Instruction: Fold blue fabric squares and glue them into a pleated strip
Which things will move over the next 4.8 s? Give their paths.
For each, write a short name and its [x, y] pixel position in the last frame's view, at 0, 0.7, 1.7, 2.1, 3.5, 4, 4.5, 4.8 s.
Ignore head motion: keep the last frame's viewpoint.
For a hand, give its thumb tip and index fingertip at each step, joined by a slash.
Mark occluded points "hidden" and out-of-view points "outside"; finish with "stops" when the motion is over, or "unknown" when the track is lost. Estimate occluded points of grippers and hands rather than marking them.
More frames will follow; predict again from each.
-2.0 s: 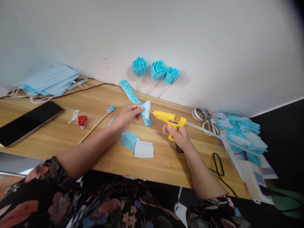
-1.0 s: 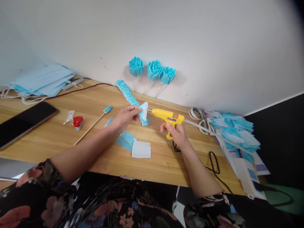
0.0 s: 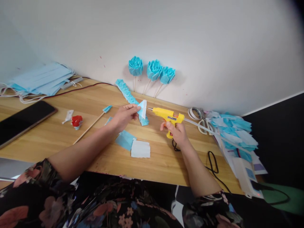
yellow hot glue gun: [169, 116] [168, 117] [167, 118] [167, 118] [179, 120] stops
folded blue and white fabric square: [143, 108] [142, 108] [143, 105] [142, 107] [145, 110] [150, 120] [151, 122] [148, 123]
left hand: [142, 107]/[140, 111] [142, 107]/[139, 112] [142, 107]/[140, 111] [141, 107]/[141, 111] [144, 109]/[141, 113] [149, 118]/[145, 122] stops
right hand: [166, 122]/[162, 129] [165, 123]/[164, 133] [164, 124]/[162, 129] [165, 124]/[162, 130] [186, 112]/[185, 124] [154, 110]/[151, 115] [154, 114]/[153, 116] [153, 114]/[150, 117]

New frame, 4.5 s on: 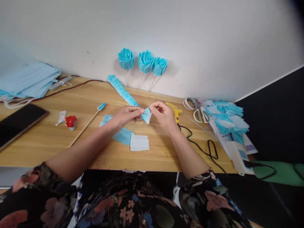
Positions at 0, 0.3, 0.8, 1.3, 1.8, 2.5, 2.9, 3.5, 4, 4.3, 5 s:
folded blue and white fabric square: [147, 115] [144, 117] [144, 115] [143, 116] [140, 115] [141, 115] [140, 112] [143, 114] [142, 115] [139, 109] [140, 108]
left hand: [146, 111]/[143, 117] [145, 113]/[142, 117] [145, 112]/[141, 118] [146, 113]/[144, 116] [142, 109]/[141, 113] [142, 108]/[142, 111] [140, 107]/[140, 112] [144, 109]/[144, 113] [144, 109]/[141, 114] [138, 104]/[137, 109] [140, 106]/[139, 109]
right hand: [149, 107]/[149, 110] [148, 108]/[146, 111] [148, 110]/[146, 98] [147, 112]/[145, 99] [148, 113]/[141, 103] [150, 112]/[142, 102] [153, 107]/[148, 99] [146, 112]/[148, 115] [148, 110]/[147, 114] [151, 109]/[149, 99] [143, 114]/[141, 116]

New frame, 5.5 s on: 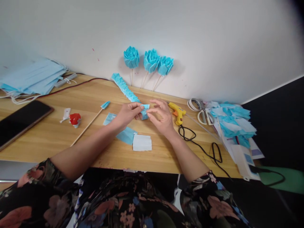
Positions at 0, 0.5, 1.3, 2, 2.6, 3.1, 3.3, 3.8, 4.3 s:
left hand: [146, 106]/[145, 110] [147, 109]/[146, 113] [145, 105]/[146, 109] [146, 108]/[146, 106] [147, 109]/[146, 109] [146, 110]/[145, 108] stops
right hand: [149, 113]/[146, 113] [150, 111]/[150, 112] [150, 112]/[149, 113] [152, 112]/[148, 109] [149, 114]/[146, 114] [149, 114]/[148, 114] [150, 112]/[150, 113] [151, 112]/[151, 113] [151, 113]/[151, 108]

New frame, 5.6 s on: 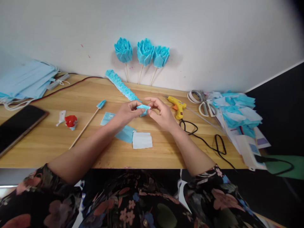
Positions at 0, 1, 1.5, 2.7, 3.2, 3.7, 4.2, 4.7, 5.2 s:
folded blue and white fabric square: [144, 108] [146, 105] [147, 103] [147, 105] [148, 109] [150, 114] [145, 103] stops
left hand: [147, 110]/[143, 111] [145, 106]/[142, 108] [148, 107]/[144, 107] [149, 111]/[144, 112] [148, 114]/[143, 116] [149, 117]/[144, 118] [147, 108]/[142, 110] [148, 109]/[144, 105] [144, 102]/[141, 101]
right hand: [149, 111]/[144, 101] [146, 111]/[144, 100] [147, 109]/[146, 97] [146, 108]/[144, 98] [147, 107]/[145, 97] [148, 104]/[145, 97] [152, 102]/[149, 92] [146, 109]/[145, 96] [147, 110]/[146, 94]

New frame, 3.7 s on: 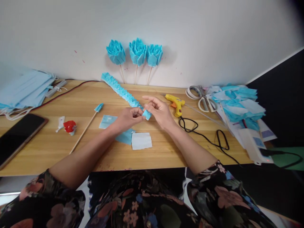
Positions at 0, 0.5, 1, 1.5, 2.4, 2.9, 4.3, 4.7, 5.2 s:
folded blue and white fabric square: [147, 114] [141, 103] [144, 104] [144, 105] [145, 103] [144, 104] [144, 105] [144, 108] [144, 108]
left hand: [146, 117]/[141, 118] [143, 108]/[138, 110] [144, 110]/[141, 106] [139, 103]/[137, 101] [135, 98]/[134, 107] [139, 102]/[138, 104] [145, 110]/[141, 111] [143, 111]/[139, 114] [144, 112]/[139, 114]
right hand: [144, 104]/[141, 97] [147, 101]/[145, 92] [143, 109]/[141, 96] [144, 110]/[142, 94] [144, 109]/[143, 94] [144, 110]/[142, 94] [146, 104]/[144, 93] [146, 102]/[143, 94] [151, 98]/[150, 91]

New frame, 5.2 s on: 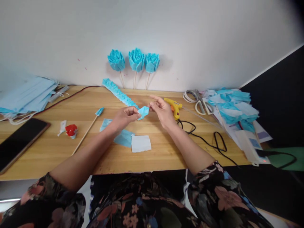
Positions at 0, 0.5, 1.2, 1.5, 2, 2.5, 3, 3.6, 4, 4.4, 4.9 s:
folded blue and white fabric square: [143, 111] [141, 106] [141, 108] [142, 108] [140, 105] [141, 109] [143, 110] [146, 111] [147, 110] [147, 111] [149, 109]
left hand: [143, 115]/[138, 117] [141, 110]/[139, 113] [136, 107]/[138, 103] [138, 110]/[140, 106] [139, 109]/[137, 112] [141, 113]/[136, 115] [142, 114]/[137, 117] [144, 114]/[142, 116] [136, 107]/[136, 105] [131, 101]/[133, 103] [117, 89]/[115, 84]
right hand: [149, 102]/[148, 96] [153, 99]/[148, 97] [149, 109]/[148, 110] [147, 109]/[148, 108] [144, 109]/[143, 97] [143, 111]/[142, 98] [141, 110]/[142, 97] [148, 104]/[148, 95] [149, 103]/[149, 95] [148, 104]/[148, 97] [152, 100]/[151, 96]

